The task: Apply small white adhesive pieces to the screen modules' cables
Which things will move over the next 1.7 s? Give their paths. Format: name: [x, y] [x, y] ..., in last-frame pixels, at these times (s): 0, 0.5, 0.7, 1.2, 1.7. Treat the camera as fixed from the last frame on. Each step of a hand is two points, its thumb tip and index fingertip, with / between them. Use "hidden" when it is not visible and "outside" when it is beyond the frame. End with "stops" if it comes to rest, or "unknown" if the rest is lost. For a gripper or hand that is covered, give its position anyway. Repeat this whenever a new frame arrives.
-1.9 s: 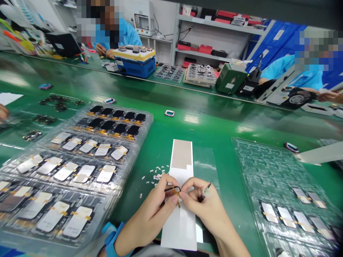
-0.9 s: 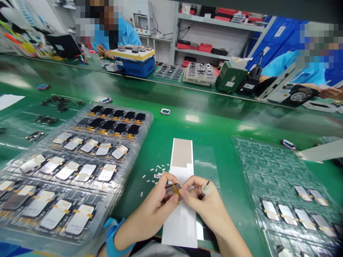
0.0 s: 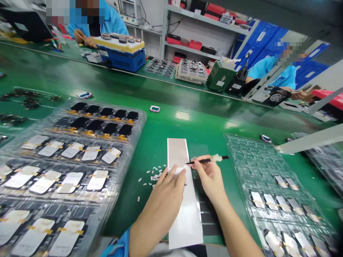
black tweezers with taped grip: [207, 160] [217, 162] [238, 179] [239, 189] [226, 191]
small square adhesive piece: hidden [191, 163] [194, 174] [192, 181] [183, 183]
left hand: [178, 186]/[188, 175] [181, 184]/[188, 182] [185, 179]/[184, 180] [187, 181]/[181, 180] [178, 178]/[181, 179]
right hand: [195, 159]/[196, 160] [211, 160]/[212, 160] [221, 174]/[224, 174] [218, 182]/[224, 184] [209, 186]/[213, 189]

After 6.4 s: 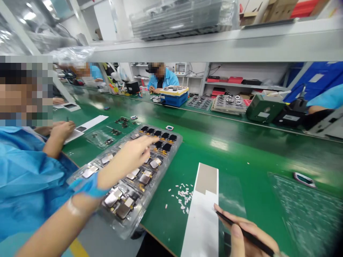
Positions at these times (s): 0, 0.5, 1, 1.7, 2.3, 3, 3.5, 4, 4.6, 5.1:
black tweezers with taped grip: [251, 236] [223, 213] [209, 231] [217, 227] [225, 211] [220, 206] [217, 205] [232, 192] [230, 190] [262, 217]
small screen module with orange cable: [160, 156] [197, 198] [192, 203] [188, 201] [193, 210] [192, 207] [191, 206] [201, 211] [204, 215] [199, 203]
long white adhesive backing sheet: [204, 208] [204, 208] [204, 208] [204, 208] [204, 208] [204, 208] [204, 208] [204, 208] [204, 217] [202, 210]
left hand: [150, 151]/[157, 146] [200, 197]/[196, 198] [195, 199]/[198, 205] [194, 197]/[196, 205] [197, 204]/[196, 209] [196, 204]/[195, 209] [195, 203]/[194, 211] [202, 213]/[206, 216] [202, 216]/[212, 211] [201, 203]/[204, 207]
right hand: [234, 220]/[240, 221] [210, 199]/[209, 194] [203, 205]/[199, 200] [212, 201]/[208, 206] [203, 202]/[203, 211] [198, 202]/[203, 214] [201, 199]/[204, 210] [221, 185]/[220, 190] [216, 183]/[221, 188] [240, 202]/[245, 205]

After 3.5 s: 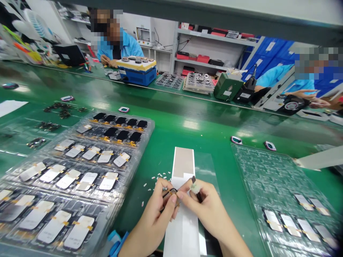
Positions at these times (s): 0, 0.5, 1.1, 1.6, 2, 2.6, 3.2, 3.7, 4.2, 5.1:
black tweezers with taped grip: [196, 188] [207, 170] [205, 168] [235, 189] [228, 206] [226, 205] [225, 201] [224, 201] [227, 206] [226, 208]
small screen module with orange cable: [170, 197] [181, 196] [183, 198] [178, 190] [182, 194] [181, 194] [181, 193] [179, 193] [147, 222] hidden
small square adhesive piece: hidden hidden hidden [190, 180] [185, 191] [184, 193] [183, 193] [183, 193] hidden hidden
left hand: [173, 193]/[173, 200] [182, 197]/[185, 199] [181, 199]/[190, 190] [180, 190]/[183, 192] [177, 184]/[183, 187] [177, 186]/[182, 189] [177, 186]/[181, 189] [178, 189]/[179, 191] [148, 211]/[147, 212] [114, 131]/[111, 128]
right hand: [179, 189]/[183, 197] [198, 167]/[196, 170] [193, 165]/[197, 167] [216, 181]/[220, 181] [210, 195]/[213, 199] [208, 196]/[212, 200] [207, 195]/[210, 197] [206, 195]/[208, 196] [217, 198]/[226, 201] [203, 199]/[207, 199]

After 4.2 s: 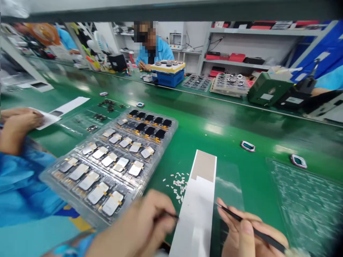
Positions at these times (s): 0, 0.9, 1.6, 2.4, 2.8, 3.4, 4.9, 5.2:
black tweezers with taped grip: [256, 231] [255, 233] [229, 217] [198, 224] [215, 209] [231, 206] [216, 203] [238, 186]
small screen module with orange cable: [169, 215] hidden [132, 126] stops
small screen module with orange cable: [141, 127] [142, 129] [191, 201] [190, 193] [182, 185] [190, 199] [189, 197] [197, 200]
long white adhesive backing sheet: [198, 200] [198, 200] [198, 200] [198, 200] [198, 200] [198, 200] [198, 200] [200, 207]
left hand: [168, 206]/[167, 206] [143, 127]/[141, 124] [192, 199]/[193, 202] [195, 195]/[198, 199] [184, 183]/[184, 185] [195, 200]/[191, 203] [195, 197]/[192, 197] [198, 201]/[201, 204]
right hand: [243, 217]/[255, 225] [225, 212]/[230, 214] [210, 194]/[214, 204] [205, 198]/[197, 194] [211, 200]/[209, 206] [200, 198]/[197, 211] [199, 193]/[196, 201] [234, 178]/[220, 182]

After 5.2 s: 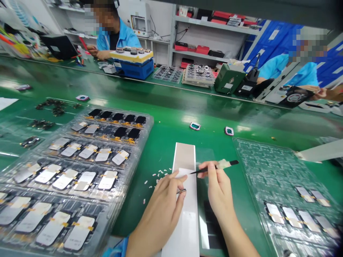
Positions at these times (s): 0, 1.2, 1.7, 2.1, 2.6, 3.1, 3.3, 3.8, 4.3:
black tweezers with taped grip: [214, 167] [241, 205] [233, 205] [232, 204] [232, 205] [231, 204] [231, 203] [234, 196] [275, 205]
left hand: [182, 192]/[185, 193] [179, 182]/[182, 185] [177, 181]/[181, 182] [178, 183]/[183, 185] [178, 184]/[183, 187] [178, 185]/[181, 191] [179, 187]/[181, 192] [182, 186]/[178, 190] [179, 184]/[182, 190]
right hand: [210, 161]/[200, 167] [221, 195]/[227, 200] [211, 194]/[218, 199] [211, 193]/[218, 199] [210, 194]/[218, 199] [212, 194]/[218, 199] [211, 193]/[217, 197] [219, 189]/[225, 191] [248, 190]/[259, 194]

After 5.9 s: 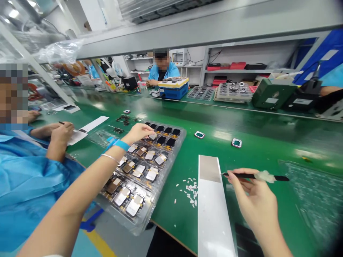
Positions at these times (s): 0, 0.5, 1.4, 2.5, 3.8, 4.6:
black tweezers with taped grip: [254, 176] [265, 182] [267, 182] [218, 229] [247, 208] [245, 208]
small screen module with orange cable: [161, 140] [161, 140] [162, 140] [200, 197] [206, 205] [206, 203]
left hand: [154, 131]/[154, 130] [156, 141]/[155, 138] [164, 141]/[161, 138] [205, 196]/[206, 200] [213, 207]/[213, 206] [209, 201]/[211, 207]
right hand: [230, 174]/[234, 173] [235, 176]/[237, 176] [234, 176]/[238, 176] [217, 202]/[211, 199] [216, 204]/[217, 215] [212, 203]/[218, 214]

